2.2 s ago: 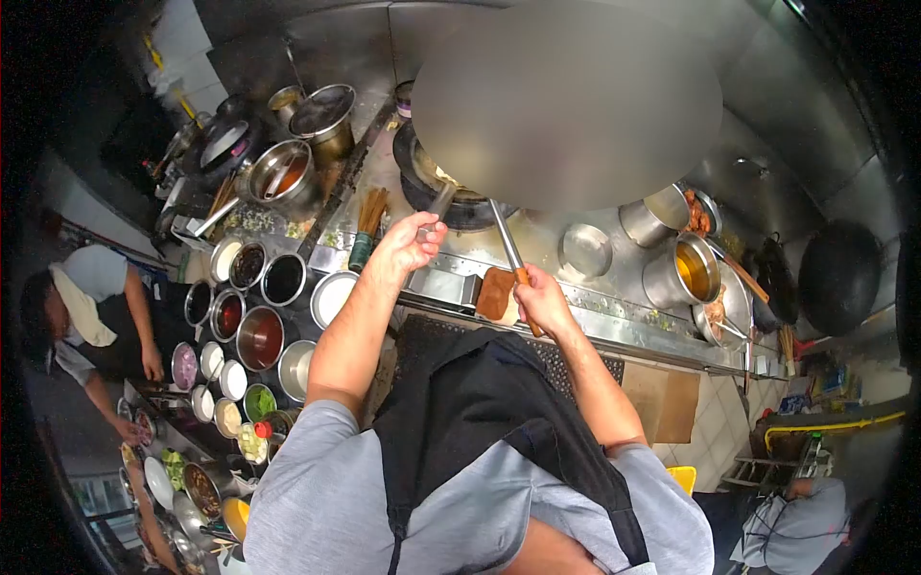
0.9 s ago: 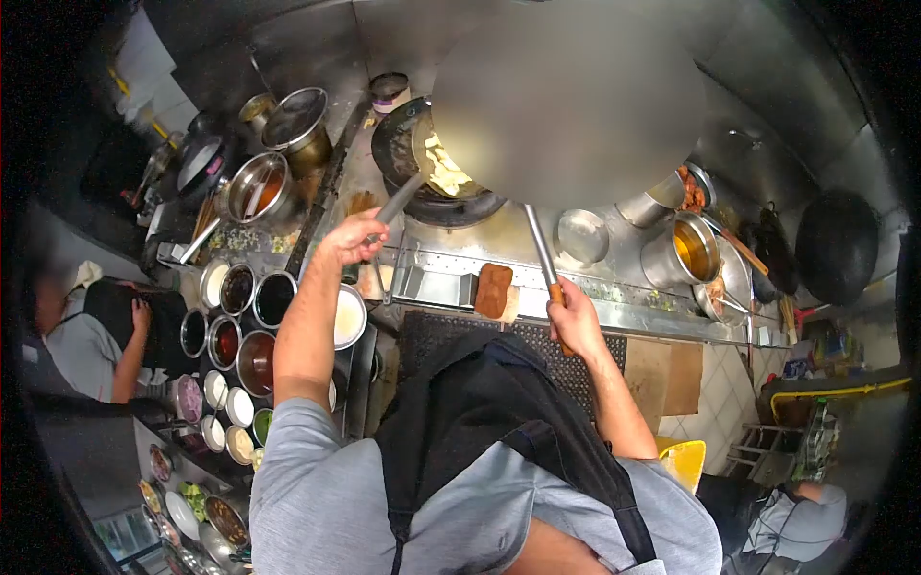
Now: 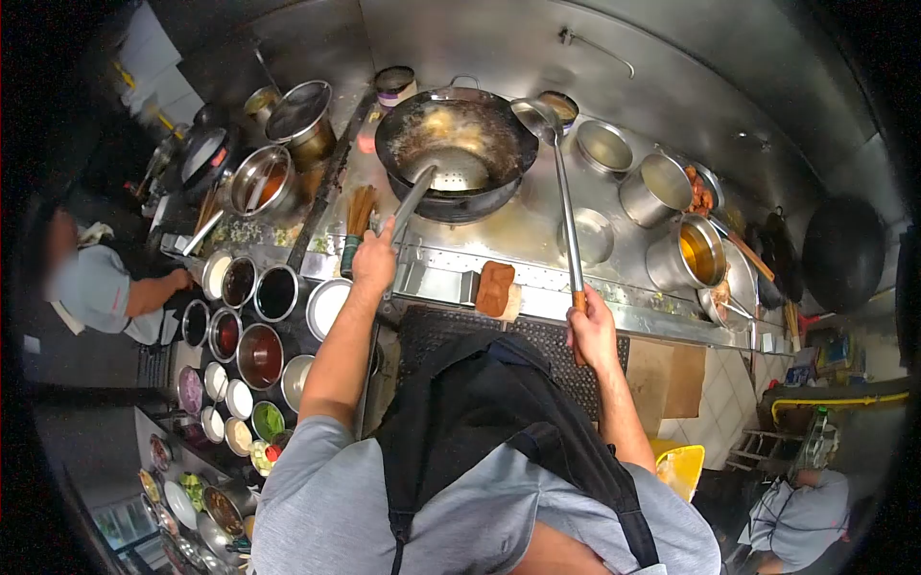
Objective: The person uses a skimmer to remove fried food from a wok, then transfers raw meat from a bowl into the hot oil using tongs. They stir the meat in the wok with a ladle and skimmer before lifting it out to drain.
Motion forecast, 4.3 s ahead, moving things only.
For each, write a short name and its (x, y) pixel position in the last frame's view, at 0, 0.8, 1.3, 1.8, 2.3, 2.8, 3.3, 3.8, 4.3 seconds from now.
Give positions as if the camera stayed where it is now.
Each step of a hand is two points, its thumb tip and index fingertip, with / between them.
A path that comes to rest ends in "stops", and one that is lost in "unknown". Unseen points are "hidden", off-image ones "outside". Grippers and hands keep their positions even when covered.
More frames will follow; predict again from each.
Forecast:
long steel ladle with wooden grip: (566, 204) (685, 252) (693, 270) hidden hidden hidden (693, 268) stops
left hand: (392, 253)/(391, 220) (426, 379)/(427, 372) (426, 417)/(427, 414) (430, 491)/(426, 481) (472, 487)/(468, 480) (460, 459)/(459, 455) (364, 371)/(364, 358) (244, 217)/(230, 208) (283, 178)/(285, 174)
right hand: (573, 312)/(572, 285) (659, 319)/(672, 303) (693, 311)/(681, 310) (508, 308)/(505, 307) (502, 314)/(502, 316) (549, 313)/(548, 316) (568, 330)/(565, 333) (557, 389)/(554, 389) (554, 406)/(551, 405)

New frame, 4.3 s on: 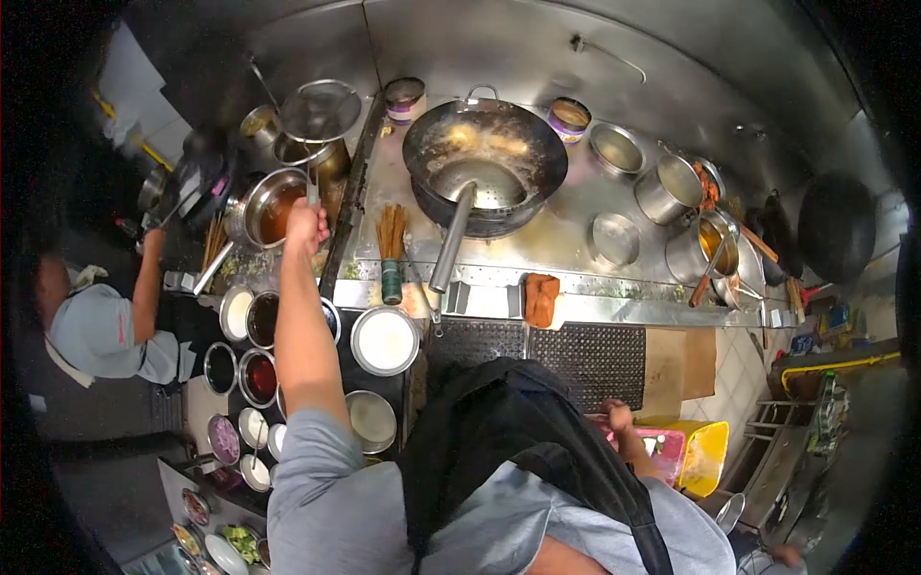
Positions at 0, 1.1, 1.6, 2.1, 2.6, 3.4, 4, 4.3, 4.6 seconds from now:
long steel ladle with wooden grip: (714, 259) (714, 259) (713, 258) (679, 231) (570, 215) (571, 183) (594, 178) (605, 173) (580, 154)
round wire mesh strainer: (319, 112) (469, 112) (478, 97) (451, 102) (454, 113) (467, 120) (485, 123) (497, 137) (504, 145)
small batch of pale fried pieces: (482, 141) (482, 141) (482, 141) (482, 141) (482, 141) (482, 141) (482, 141) (521, 149) (523, 150)
left hand: (319, 204)/(320, 200) (470, 193)/(465, 175) (491, 193)/(488, 174) (430, 190)/(431, 171) (390, 181)/(396, 163) (413, 187)/(416, 170) (532, 215)/(511, 194) (583, 233)/(558, 214) (598, 228)/(578, 215)
right hand: (602, 404)/(598, 403) (672, 374)/(667, 374) (702, 274)/(698, 277) (685, 317)/(681, 301) (613, 294)/(604, 286) (584, 248)/(578, 236) (616, 243)/(608, 233) (638, 228)/(631, 226) (617, 191)/(616, 194)

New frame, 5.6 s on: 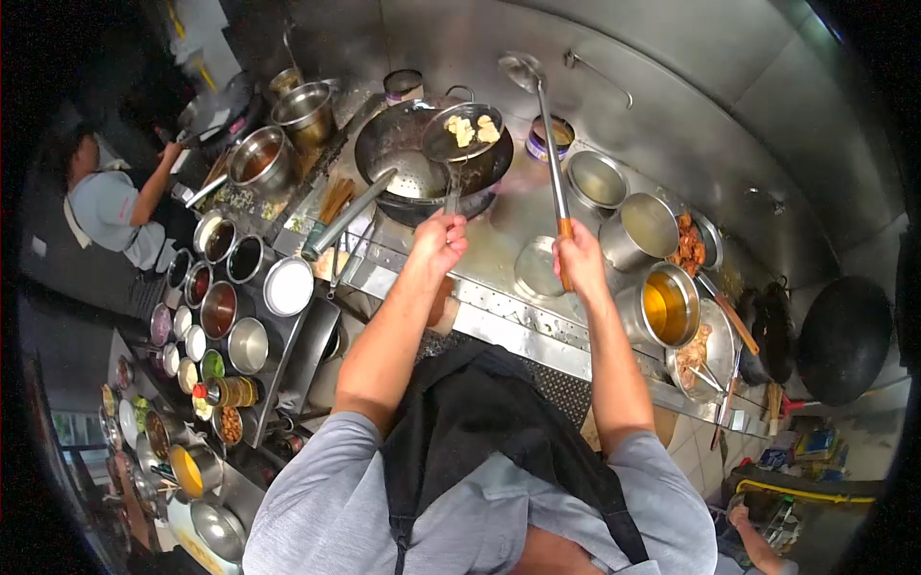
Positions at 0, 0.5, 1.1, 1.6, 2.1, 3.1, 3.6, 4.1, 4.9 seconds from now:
long steel ladle with wooden grip: (551, 151) (520, 169) (500, 203) (470, 191) (495, 165) (228, 392) (223, 503) (221, 437) (519, 228)
round wire mesh strainer: (463, 134) (440, 140) (425, 145) (426, 142) (282, 104) (301, 99) stops
small batch of pale fried pieces: (472, 131) (423, 131) hidden hidden (373, 88) (148, 479) (192, 558) (188, 545) hidden
left hand: (457, 219)/(447, 207) (386, 243)/(393, 222) (328, 232)/(343, 215) (320, 198)/(338, 183) (262, 163)/(262, 157) (312, 478)/(312, 467) (288, 494)/(286, 485) (300, 473)/(299, 463) (331, 255)/(331, 226)
right hand: (560, 239)/(555, 225) (500, 251)/(499, 233) (445, 251)/(449, 234) (426, 213)/(403, 196) (419, 196)/(394, 180) (244, 444)/(235, 468) (214, 525)/(221, 534) (241, 490)/(229, 484) (494, 331)/(493, 303)

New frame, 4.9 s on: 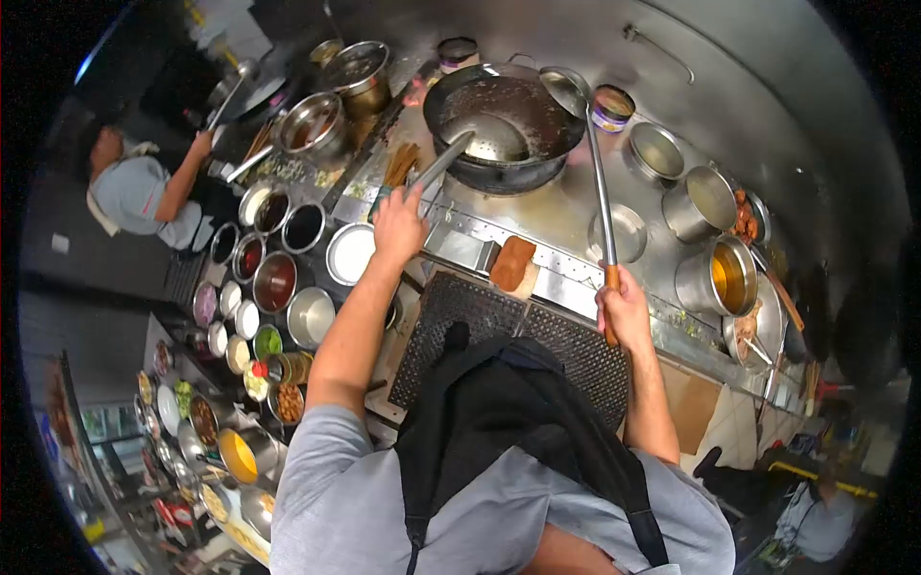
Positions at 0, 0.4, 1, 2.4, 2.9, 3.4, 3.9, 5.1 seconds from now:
perforated steel skimmer with thick handle: (479, 139) (479, 120) (469, 127) (496, 126) (629, 218) (635, 234) stops
long steel ladle with wooden grip: (600, 194) (557, 169) (523, 167) (559, 169) (730, 318) (737, 312) (729, 311) (729, 311)
round wire mesh strainer: (354, 66) (354, 66) (354, 66) (354, 66) (354, 66) (354, 66) (354, 66) (505, 93)
large batch of pale fried pieces: hidden (490, 140) (485, 124) (502, 116) (644, 219) (644, 231) (633, 223) (633, 223)
left hand: (421, 215)/(422, 185) (404, 172)/(416, 141) (423, 154)/(421, 159) (472, 177)/(470, 181) (595, 286)/(592, 285) (589, 318)/(582, 298) (321, 149)/(315, 142) (437, 145)/(445, 140)
right hand: (604, 291)/(600, 264) (549, 241)/(547, 229) (513, 221)/(511, 214) (562, 258)/(565, 234) (698, 362)/(712, 351) (708, 345)/(707, 341) (593, 422)/(602, 417) (548, 418)/(545, 424)

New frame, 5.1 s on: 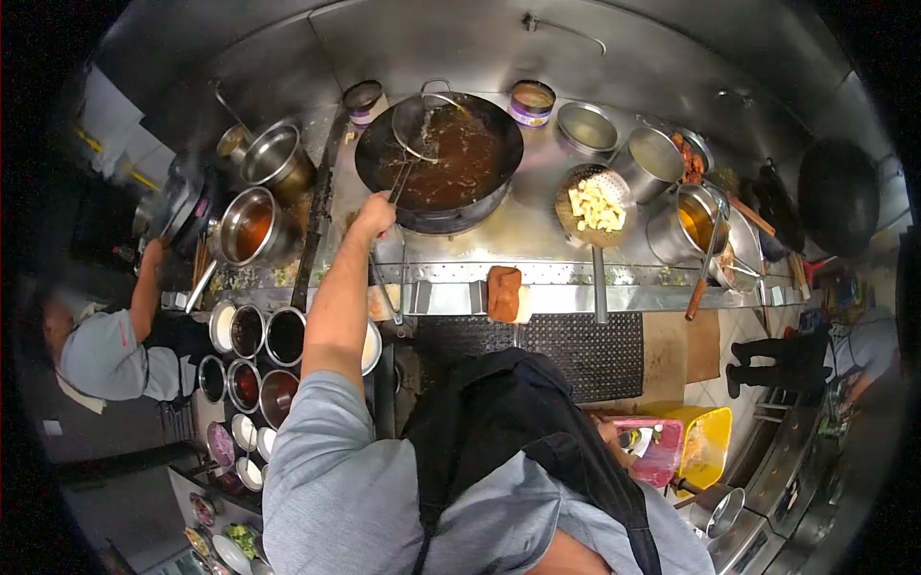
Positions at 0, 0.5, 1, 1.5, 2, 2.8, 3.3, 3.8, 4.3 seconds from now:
round wire mesh strainer: (430, 126) (474, 144) (367, 124) (423, 172) (472, 152) (321, 92) (271, 149) hidden hidden
long metal tongs: (390, 285) (390, 285) (390, 285) (390, 285) (390, 285) (390, 285) (390, 285) (390, 285) (400, 269)
left hand: (391, 208)/(395, 199) (411, 234)/(411, 217) (323, 214)/(324, 199) (361, 255)/(369, 244) (409, 249)/(402, 229) (303, 168)/(300, 159) (244, 238)/(243, 230) (401, 311)/(392, 311) (395, 286)/(391, 293)
right hand: (590, 414)/(589, 420) (597, 408)/(594, 417) (612, 367)/(605, 374) (599, 303)/(596, 308) (620, 320)/(608, 327) (571, 370)/(571, 376) (562, 384)/(563, 393) (592, 481)/(596, 478) outside

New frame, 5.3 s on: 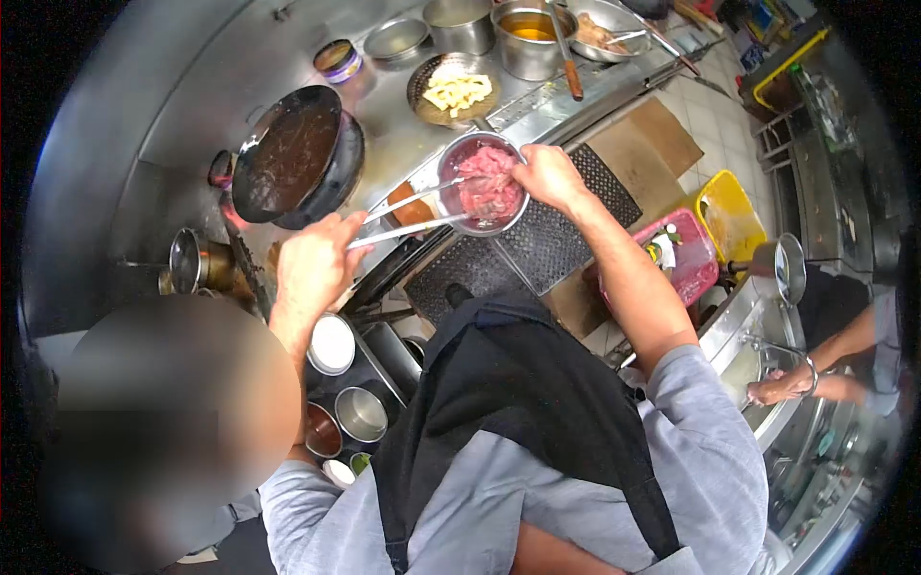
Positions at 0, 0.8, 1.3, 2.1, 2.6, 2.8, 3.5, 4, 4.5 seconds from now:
long metal tongs: (410, 216) (217, 179) (224, 165) (363, 80) (254, 157) (261, 191) (351, 85) (327, 78) (293, 136)
steel bowl of raw meat: (484, 184) (363, 133) (394, 102) (412, 96) (387, 102) (395, 98) (404, 89) (401, 95) (409, 92)
piece of meat: hidden hidden hidden (409, 62) (285, 122) (275, 165) (291, 91) stops
piece of meat: hidden hidden hidden hidden hidden hidden hidden (369, 72) (318, 126)
left hand: (367, 252)/(360, 217) (209, 210)/(202, 203) (224, 200)/(214, 202) (326, 136)/(315, 121) (240, 200)/(228, 197) (257, 225)/(244, 229) (334, 154)/(317, 134) (293, 139)/(279, 124) (285, 169)/(274, 171)
right hand: (520, 167)/(527, 166) (418, 123)/(425, 130) (437, 97)/(444, 102) (432, 88)/(438, 91) (414, 95)/(423, 100) (426, 92)/(431, 99) (423, 83)/(432, 86) (422, 90)/(430, 97) (433, 91)/(439, 98)

